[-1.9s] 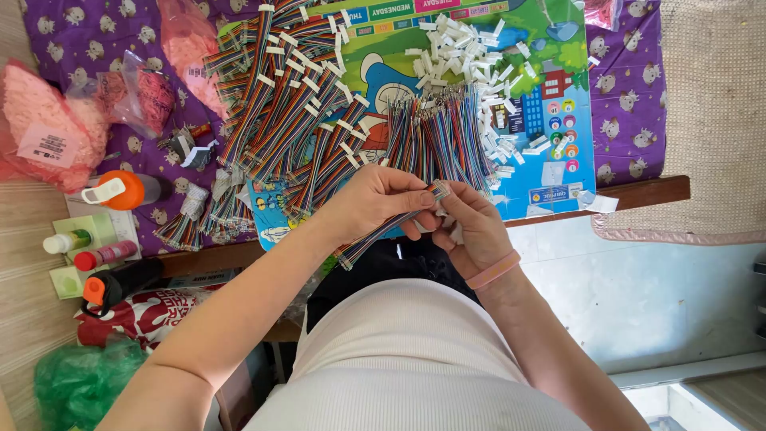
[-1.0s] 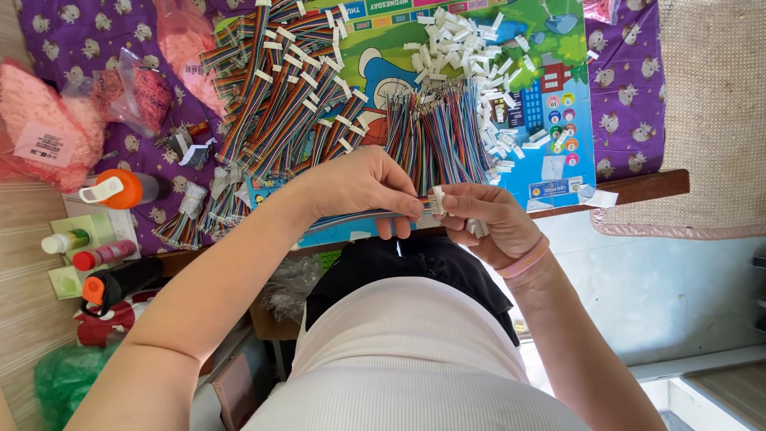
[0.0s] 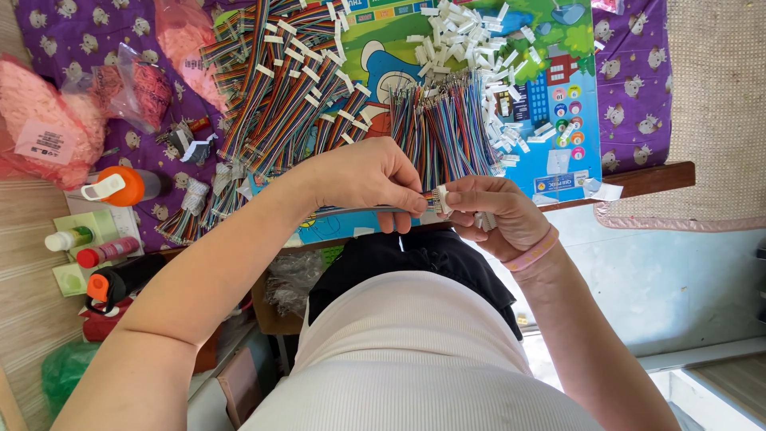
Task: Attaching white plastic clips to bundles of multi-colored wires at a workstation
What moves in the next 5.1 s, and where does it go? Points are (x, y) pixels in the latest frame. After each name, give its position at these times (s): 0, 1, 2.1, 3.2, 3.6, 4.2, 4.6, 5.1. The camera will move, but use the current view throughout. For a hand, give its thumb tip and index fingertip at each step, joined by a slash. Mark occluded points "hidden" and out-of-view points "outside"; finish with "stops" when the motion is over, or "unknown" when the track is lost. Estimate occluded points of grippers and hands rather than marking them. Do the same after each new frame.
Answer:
multi-colored wire bundle: (369, 208) (371, 208) (376, 216) (297, 149) hidden hidden hidden hidden
multi-colored wire bundle: hidden hidden hidden hidden (459, 153) (458, 140) (432, 152) (425, 216)
white plastic clip: (443, 200) (442, 203) (446, 195) (328, 107) hidden hidden hidden hidden
handful of white plastic clips: (485, 220) (484, 224) (479, 204) hidden hidden hidden hidden (483, 199)
left hand: (421, 208)/(422, 219) (424, 209)/(431, 216) (431, 205)/(433, 216) (326, 123)/(324, 113) (431, 191)/(432, 190) (470, 193)/(469, 188) (465, 161)/(467, 170) (473, 188)/(463, 200)
right hand: (454, 205)/(441, 195) (448, 208)/(438, 198) (443, 199)/(444, 194) (492, 184)/(490, 195) (453, 204)/(464, 210) (454, 206)/(456, 215) (455, 215)/(453, 220) (470, 158)/(461, 162)

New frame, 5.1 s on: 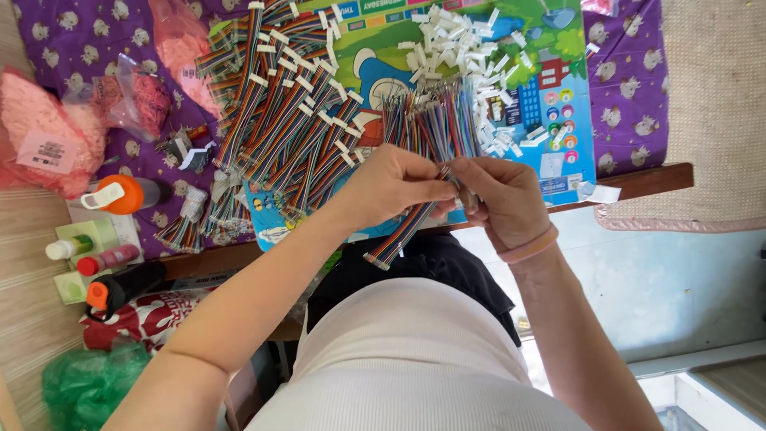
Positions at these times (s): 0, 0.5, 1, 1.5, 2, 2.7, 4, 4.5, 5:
multi-colored wire bundle: (412, 221) (411, 225) (410, 228) (408, 225) (409, 226) (402, 224) (385, 238) (375, 231) (374, 229)
handful of white plastic clips: (470, 204) (473, 210) (476, 216) (469, 211) (468, 214) (463, 214) hidden (491, 241) (490, 240)
left hand: (458, 194)/(449, 206) (452, 198)/(452, 200) (453, 197)/(452, 202) (450, 198)/(451, 204) (449, 197)/(451, 202) (450, 196)/(452, 198) (441, 233)/(445, 234) (433, 235)/(433, 239) (433, 228)/(433, 234)
right hand: (457, 163)/(449, 167) (459, 172)/(450, 177) (461, 170)/(454, 183) (455, 170)/(447, 174) (457, 173)/(446, 177) (453, 172)/(445, 180) (448, 216)/(435, 211) (456, 222)/(442, 202) (454, 220)/(442, 202)

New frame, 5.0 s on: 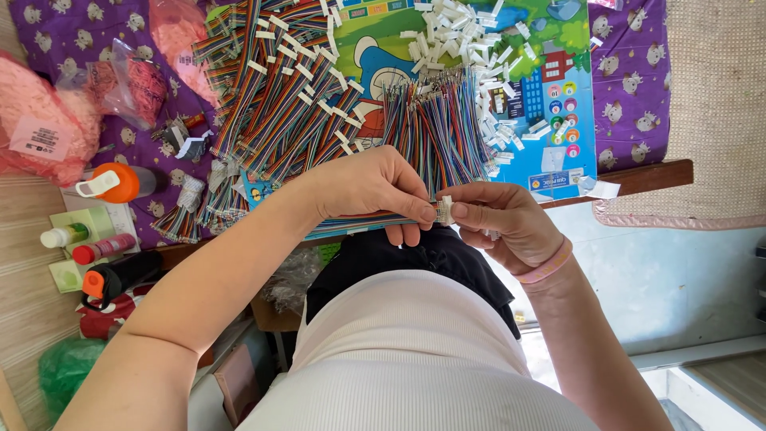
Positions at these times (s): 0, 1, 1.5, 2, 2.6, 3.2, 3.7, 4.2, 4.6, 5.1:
multi-colored wire bundle: (375, 220) (371, 210) (364, 206) (370, 195) (367, 209) (297, 152) hidden hidden hidden hidden
multi-colored wire bundle: hidden hidden hidden hidden hidden (456, 142) (453, 131) (461, 126) (446, 122) (420, 151)
white plastic clip: (446, 210) (438, 199) (431, 201) (438, 186) (433, 197) hidden hidden hidden hidden hidden
handful of white plastic clips: (491, 233) (480, 200) (467, 204) (468, 203) (469, 201) hidden hidden hidden hidden hidden
left hand: (434, 220)/(434, 227) (429, 206)/(432, 214) (415, 204)/(421, 221) (423, 193)/(418, 216) (414, 195)/(417, 221) (338, 130)/(329, 103) (450, 179)/(458, 181) (433, 147)/(461, 169) (468, 173)/(471, 174) (408, 84)/(421, 80)
right hand: (455, 213)/(443, 195) (438, 204)/(437, 197) (431, 203)/(430, 196) (435, 192)/(435, 187) (430, 200)/(429, 193) (442, 193)/(462, 194) (444, 194)/(448, 207) (473, 179)/(478, 191) (457, 195)/(463, 207) (435, 210)/(441, 226)

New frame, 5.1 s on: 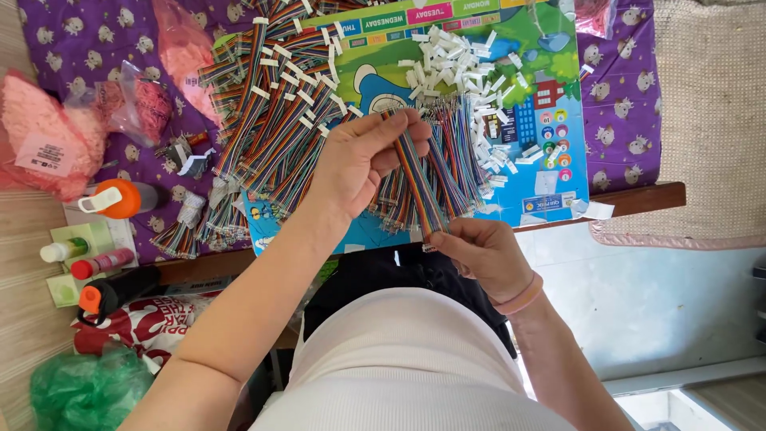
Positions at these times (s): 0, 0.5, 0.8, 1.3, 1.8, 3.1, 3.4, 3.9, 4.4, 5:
multi-colored wire bundle: (414, 180) (415, 237) (413, 240) (413, 245) (403, 245) (385, 246) (371, 248) (373, 243) (374, 240) (374, 248)
handful of white plastic clips: hidden (467, 220) (469, 224) (466, 227) (466, 235) (477, 242) (483, 252) (486, 254) (481, 231) (476, 227)
left hand: (403, 118)/(416, 113) (451, 210)/(456, 211) (449, 214)/(454, 210) (451, 221)/(452, 219) (445, 216)/(452, 216) (438, 233)/(444, 234) (431, 245)/(431, 246) (429, 246)/(428, 248) (430, 241)/(432, 244) (430, 239)/(433, 248)
right hand: (429, 235)/(435, 251) (455, 179)/(448, 187) (457, 182)/(450, 194) (453, 187)/(449, 192) (457, 193)/(450, 200) (448, 223)/(440, 215) (448, 231)/(438, 218) (453, 236)/(441, 221) (446, 234)/(440, 223) (439, 233)/(439, 222)

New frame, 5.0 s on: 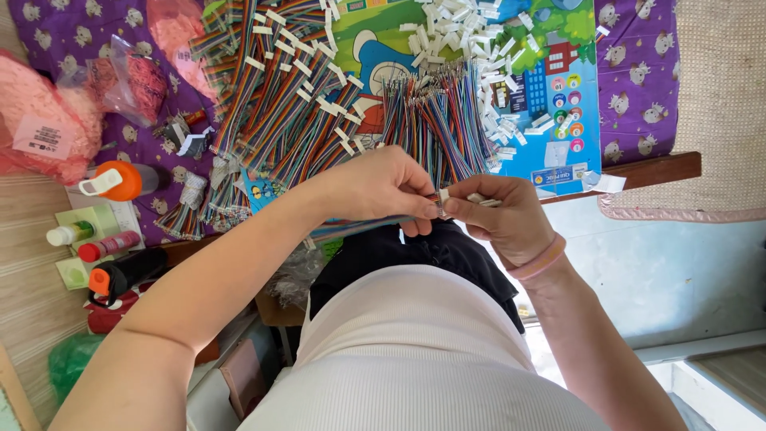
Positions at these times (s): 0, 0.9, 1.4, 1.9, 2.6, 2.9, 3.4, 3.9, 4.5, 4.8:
multi-colored wire bundle: (375, 223) (371, 207) (299, 143) stops
multi-colored wire bundle: hidden hidden (470, 133) (449, 129) (404, 179) (407, 218) (406, 221) (386, 223) (392, 218) (383, 211)
white plastic clip: (444, 200) (438, 187) (345, 117) stops
handful of white plastic clips: (482, 200) hidden hidden hidden hidden (476, 197) (469, 196) (456, 203) (459, 204) (463, 205)
left hand: (434, 213)/(437, 222) (427, 191)/(420, 214) (374, 156)/(375, 132) (452, 179)/(461, 182) (437, 114)/(443, 135) (458, 184)/(457, 193) (449, 189)/(451, 188) (440, 191)/(438, 192) (440, 185)/(443, 188) (426, 178)/(429, 183)
right hand: (443, 207)/(443, 195) (438, 190)/(437, 183) (451, 192)/(480, 189) (449, 193)/(451, 199) (455, 191)/(444, 193) (462, 152)/(454, 161) (461, 157)/(465, 188) (447, 156)/(437, 177) (452, 157)/(443, 179) (469, 180)/(439, 160)

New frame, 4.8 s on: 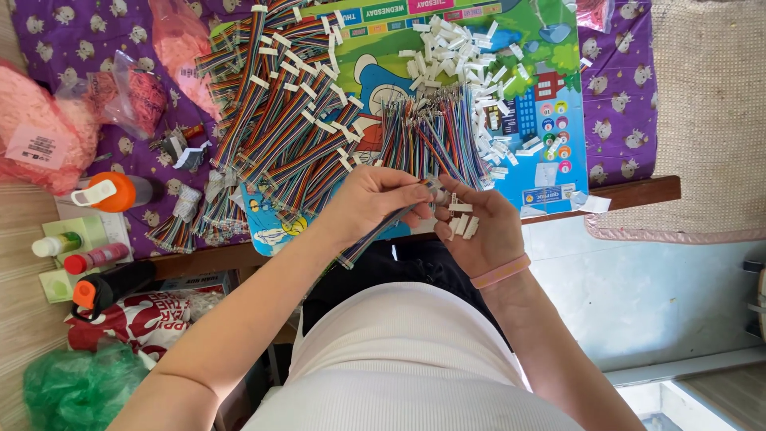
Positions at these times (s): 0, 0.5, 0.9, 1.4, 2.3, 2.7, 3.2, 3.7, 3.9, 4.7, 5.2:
multi-colored wire bundle: (387, 224) (388, 244) (386, 236) (371, 237) (366, 228) (371, 227) (370, 229) (368, 232) (369, 230) (365, 222) (369, 221)
white plastic clip: (439, 194) (441, 212) (444, 214) (444, 222) (438, 222) (442, 222) (442, 218) (438, 217) (440, 218) (436, 211) (443, 215)
handful of white plastic clips: (462, 220) (467, 233) (472, 242) (480, 244) (478, 243) (482, 243) (482, 243) (482, 239) (483, 237) (478, 208) (483, 237)
left hand: (428, 193)/(431, 198) (436, 231)/(439, 233) (438, 221)/(441, 224) (431, 236)/(429, 241) (423, 230)/(426, 234) (425, 227)/(429, 233) (426, 229)/(431, 233) (423, 234)/(429, 236) (426, 232)/(432, 236) (422, 224)/(425, 226) (428, 224)/(434, 227)
right hand: (468, 197)/(439, 177) (447, 214)/(433, 185) (443, 223)/(433, 200) (453, 225)/(439, 211) (448, 224)/(436, 212) (452, 223)/(440, 214) (448, 219)/(442, 212) (445, 220)/(440, 209) (446, 221)/(439, 213) (442, 214)/(437, 199) (450, 219)/(441, 207)

